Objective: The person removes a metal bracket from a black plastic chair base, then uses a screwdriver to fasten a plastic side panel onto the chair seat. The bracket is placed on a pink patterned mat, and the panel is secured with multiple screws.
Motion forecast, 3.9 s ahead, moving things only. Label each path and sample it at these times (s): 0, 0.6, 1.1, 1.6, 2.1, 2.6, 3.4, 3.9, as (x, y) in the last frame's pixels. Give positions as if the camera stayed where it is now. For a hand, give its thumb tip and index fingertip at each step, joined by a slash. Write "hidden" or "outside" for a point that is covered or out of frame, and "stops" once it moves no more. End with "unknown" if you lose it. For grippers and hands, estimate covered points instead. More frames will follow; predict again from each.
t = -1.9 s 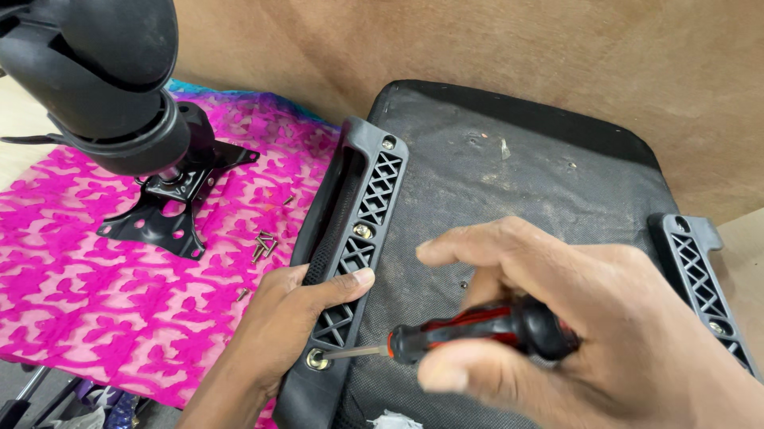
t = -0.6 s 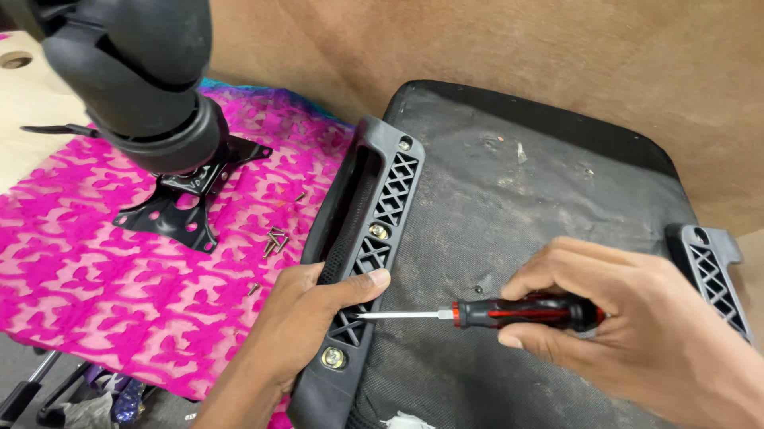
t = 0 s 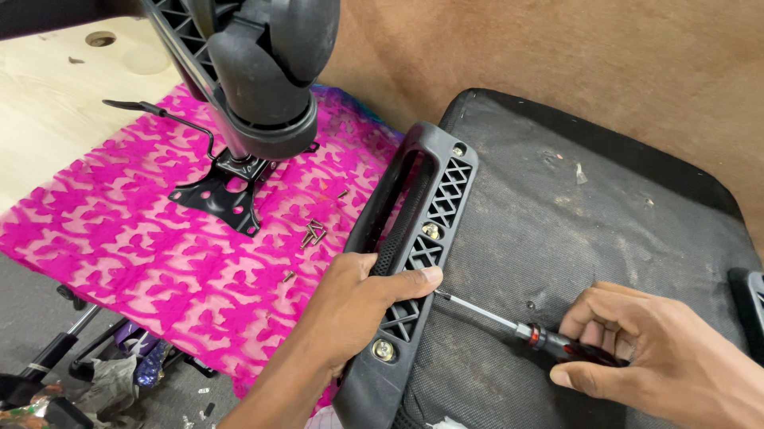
red and black screwdriver: (547, 341) (565, 349) (576, 364) stops
left hand: (430, 281)/(417, 295) (432, 275)/(413, 299) (430, 276)/(419, 300) (403, 285)/(395, 304) (395, 288)/(391, 302) (398, 283)/(392, 299) (407, 283)/(397, 306) (417, 282)/(400, 304)
right hand: (553, 377)/(569, 349) (536, 355)/(567, 348) (395, 362)/(408, 351) (396, 372)/(420, 366) (394, 354)/(407, 354) (391, 360)/(411, 356) (392, 359)/(405, 354) (383, 354)/(407, 354)

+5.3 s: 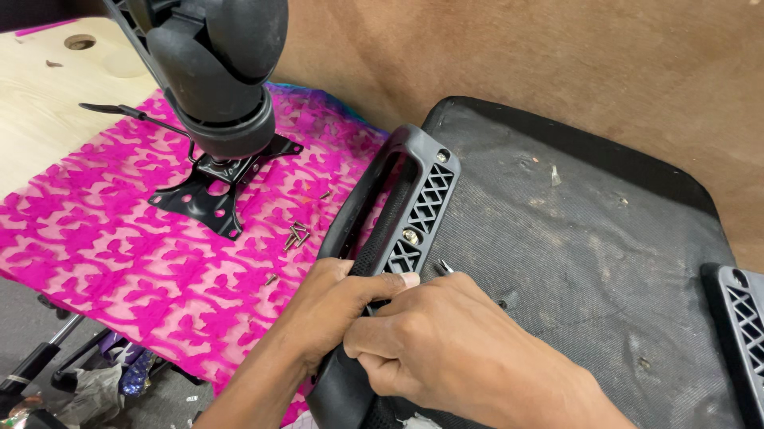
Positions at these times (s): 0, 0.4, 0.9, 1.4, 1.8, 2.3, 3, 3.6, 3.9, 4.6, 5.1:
red and black screwdriver: (448, 268) (448, 268) (448, 268) (448, 268) (448, 268) (448, 268) (448, 268) (509, 331) (485, 310) (495, 342) (483, 344)
left hand: (402, 284)/(378, 312) (402, 286)/(378, 307) (392, 281)/(384, 306) (393, 278)/(388, 301) (404, 281)/(381, 306) (406, 284)/(378, 304) (403, 280)/(391, 302) (404, 278)/(394, 297) (403, 279)/(403, 292) (403, 283)/(385, 304) (405, 284)/(387, 302)
right hand: (368, 357)/(390, 358) (372, 367)/(396, 358) (369, 366)/(392, 360) (405, 332)/(390, 316) (364, 366)/(371, 358) (368, 357)/(392, 357) (403, 374)/(393, 339) (517, 368)/(509, 323) (509, 349)/(525, 281) (553, 366)/(587, 268) (525, 371)/(549, 265)

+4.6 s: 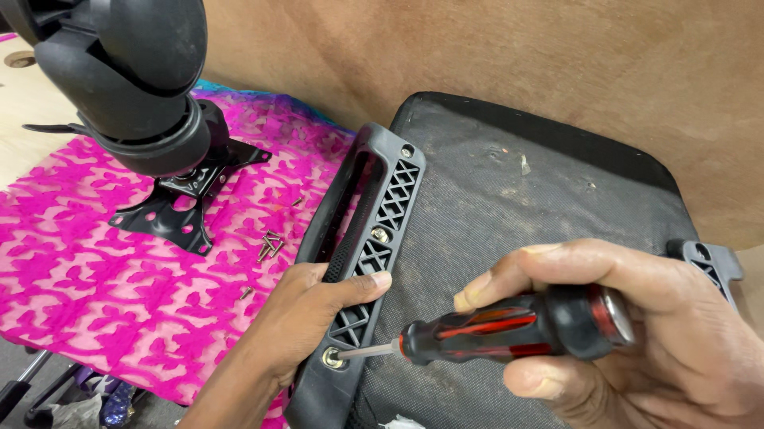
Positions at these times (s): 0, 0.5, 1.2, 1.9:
red and black screwdriver: (460, 337) (448, 341) (386, 342) (375, 338)
left hand: (379, 284)/(363, 307) (380, 285)/(365, 305) (384, 284)/(367, 312) (368, 283)/(378, 293)
right hand: (513, 357)/(539, 257) (489, 364)/(504, 257) (382, 383)/(414, 261) (401, 374)/(413, 285)

